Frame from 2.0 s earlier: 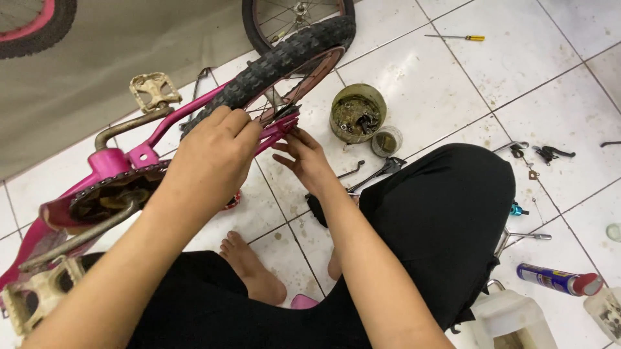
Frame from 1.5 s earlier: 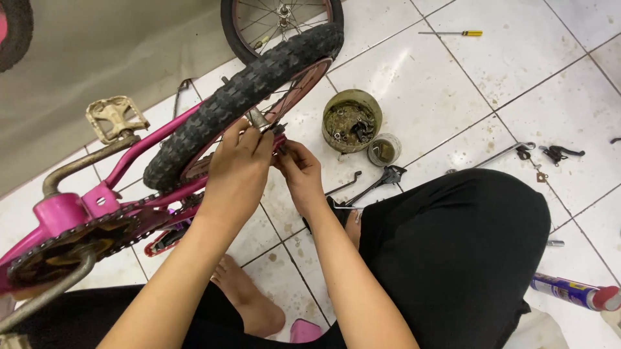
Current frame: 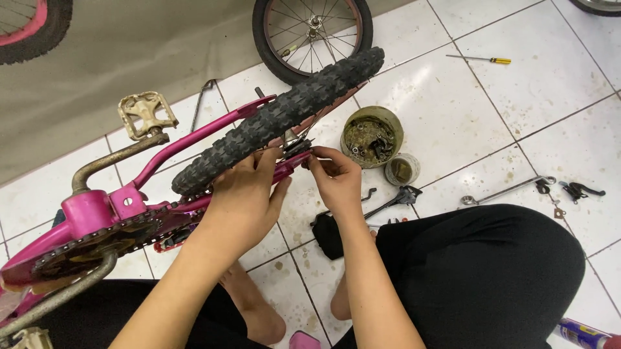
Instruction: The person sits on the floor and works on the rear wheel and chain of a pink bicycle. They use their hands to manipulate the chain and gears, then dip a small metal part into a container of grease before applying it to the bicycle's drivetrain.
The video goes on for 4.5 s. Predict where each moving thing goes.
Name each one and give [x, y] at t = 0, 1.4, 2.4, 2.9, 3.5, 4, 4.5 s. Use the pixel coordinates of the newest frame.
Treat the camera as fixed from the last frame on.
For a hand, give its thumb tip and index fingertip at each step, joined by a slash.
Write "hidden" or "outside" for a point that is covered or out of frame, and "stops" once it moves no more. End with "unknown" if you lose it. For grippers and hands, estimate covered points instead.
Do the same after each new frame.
pink bicycle frame: [128, 206] [126, 203] [137, 202] [140, 208] [149, 212] [156, 211] [163, 209]
rear wheel with knobby tire: [278, 122] [278, 122] [278, 119] [284, 122] [300, 109] [306, 109] [306, 107]
bicycle chain: [175, 206] [176, 201] [186, 205] [189, 209] [199, 204] [202, 200] [209, 201]
left hand: [286, 184]/[276, 156] [278, 163]/[276, 160] [279, 164]/[275, 156] [282, 175]/[273, 149] [294, 168]/[293, 149] [308, 158]/[306, 146] [316, 156]/[313, 144]
right hand: [310, 161]/[309, 151] [307, 158]/[313, 143] [311, 116]/[327, 69] [326, 92]/[320, 73] [320, 73]/[326, 57] [305, 69]/[312, 57] [308, 86]/[299, 61]

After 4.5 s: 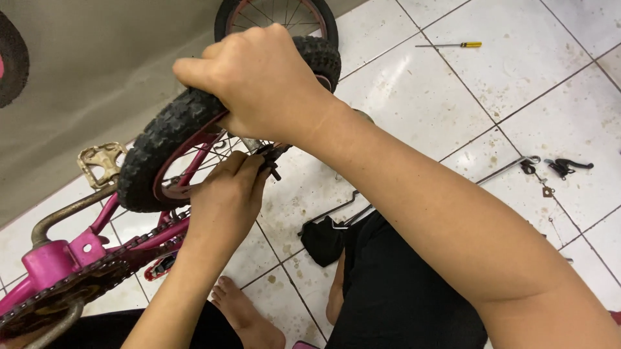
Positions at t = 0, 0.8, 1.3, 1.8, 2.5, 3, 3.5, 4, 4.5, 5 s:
pink bicycle frame: [87, 251] [94, 243] [90, 242] [85, 246] [14, 201] [35, 194] [36, 216] [77, 238] [68, 229] [94, 214]
rear wheel with knobby tire: [228, 126] [221, 141] [216, 141] [210, 142] [124, 107] [149, 109] [163, 121] [149, 105] [160, 105] [151, 67]
bicycle chain: [155, 231] [151, 238] [143, 239] [138, 239] [166, 164] stops
left hand: [261, 171]/[257, 159] [260, 174]/[266, 157] [252, 187]/[265, 159] [220, 209]/[223, 188] [48, 177]/[52, 145] [176, 105]/[185, 108] [202, 111]/[210, 113] [198, 110]/[208, 116] [196, 132]/[221, 116] [228, 108]/[228, 122]
right hand: [232, 102]/[207, 80] [173, 128]/[177, 130] [207, 117]/[193, 112] [214, 112]/[203, 99] [188, 113]/[183, 101] [195, 118]/[203, 116] [201, 124]/[213, 120] [128, 113]/[194, 112] [176, 112]/[167, 93] [180, 73]/[180, 62]

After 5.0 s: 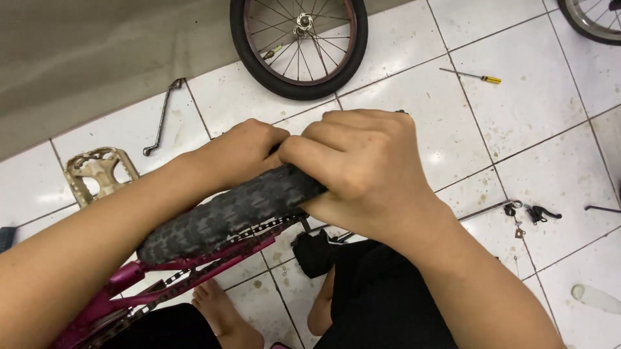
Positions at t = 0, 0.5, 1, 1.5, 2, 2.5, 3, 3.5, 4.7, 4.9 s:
pink bicycle frame: [121, 281] [110, 301] [84, 309] [98, 302] [122, 256] [41, 304] [183, 335] outside outside outside
rear wheel with knobby tire: [277, 192] [283, 203] [238, 213] [217, 212] [303, 216] [211, 223] [198, 269] [235, 293] [279, 241] [278, 244]
bicycle chain: [209, 267] [209, 267] [209, 267] [209, 267] [209, 267] [209, 267] [209, 267] [209, 267] [234, 269] [231, 267]
left hand: [292, 155]/[280, 159] [275, 146]/[281, 147] [241, 153]/[254, 152] [221, 160]/[235, 162] [204, 154]/[219, 164] [205, 151]/[223, 138] [168, 325]/[167, 258] [158, 323]/[144, 287] [179, 307]/[163, 250] [180, 310]/[164, 251]
right hand: [284, 162]/[295, 160] [296, 169]/[305, 169] [277, 189]/[266, 178] [259, 221]/[271, 184] [378, 229]/[369, 220] [249, 236]/[254, 204] [237, 240]/[221, 230] [348, 295]/[338, 294] [335, 248]/[327, 243] [334, 245]/[331, 238]

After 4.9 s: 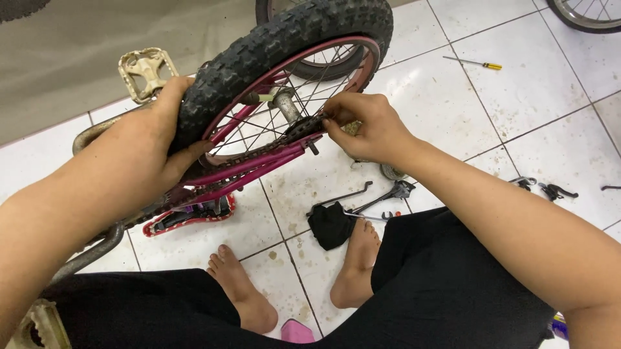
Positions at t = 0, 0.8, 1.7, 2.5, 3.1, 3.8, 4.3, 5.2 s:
pink bicycle frame: [189, 192] [184, 194] [181, 194] [179, 195] [179, 197] [182, 203] [126, 194] [139, 174]
bicycle chain: [243, 157] [241, 157] [239, 155] [237, 155] [235, 153] [242, 159] [220, 167] [213, 164]
left hand: [201, 147]/[192, 86] [198, 150]/[190, 98] [196, 149]/[186, 98] [194, 153]/[182, 98] [195, 152]/[183, 99] [195, 165]/[173, 107] [277, 219]/[257, 226] [267, 169]/[276, 160]
right hand: [332, 124]/[328, 113] [334, 127]/[327, 112] [333, 131]/[326, 115] [335, 125]/[323, 113] [334, 127]/[322, 116] [331, 139]/[325, 128] [343, 139]/[328, 131] [326, 131]/[302, 123]

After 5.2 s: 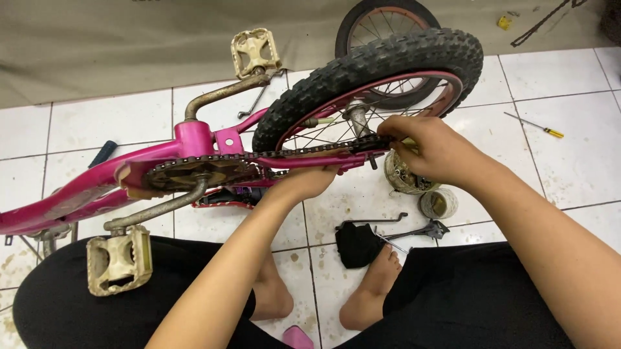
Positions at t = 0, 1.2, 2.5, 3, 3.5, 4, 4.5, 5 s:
pink bicycle frame: [229, 145] [229, 145] [225, 147] [225, 145] [225, 144] [229, 144] [220, 148] [213, 143]
left hand: [332, 167]/[339, 162] [361, 165]/[351, 154] [357, 165]/[349, 156] [355, 164]/[347, 154] [356, 162]/[347, 153] [350, 164]/[351, 160] [346, 170]/[336, 158] [347, 190]/[326, 164]
right hand: [398, 144]/[379, 133] [405, 145]/[392, 136] stops

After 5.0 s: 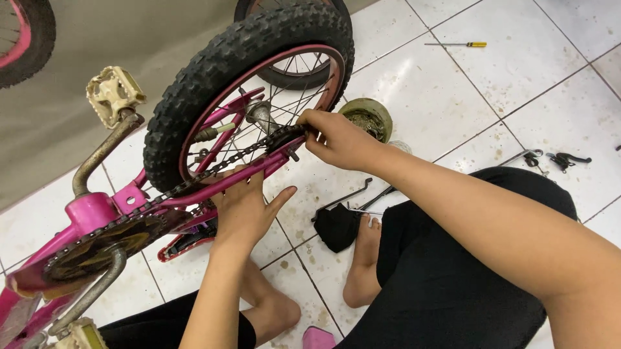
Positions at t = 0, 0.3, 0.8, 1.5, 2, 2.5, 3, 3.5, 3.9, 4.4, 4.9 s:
pink bicycle frame: [130, 203] [131, 204] [132, 206] [126, 209] [129, 208] [122, 213] [145, 208] [154, 203] [154, 203] [154, 203] [133, 212]
bicycle chain: [194, 181] [196, 183] [197, 185] [194, 186] [196, 187] [193, 189] [200, 194] [200, 198] [193, 195] [199, 191] [195, 196]
left hand: [287, 191]/[261, 173] [292, 203]/[257, 179] [281, 186]/[272, 166] [291, 185]/[274, 164] [283, 184]/[272, 167] [290, 192]/[273, 164] [285, 161]/[286, 147] [278, 152]/[289, 135] [279, 151]/[291, 131] [288, 162]/[300, 142] [273, 202]/[267, 180]
right hand: [312, 137]/[300, 130] [313, 138]/[301, 130] [315, 142]/[301, 138] [322, 92]/[320, 82] [293, 71]/[309, 33] [290, 70]/[308, 32] [289, 75]/[307, 34] unknown

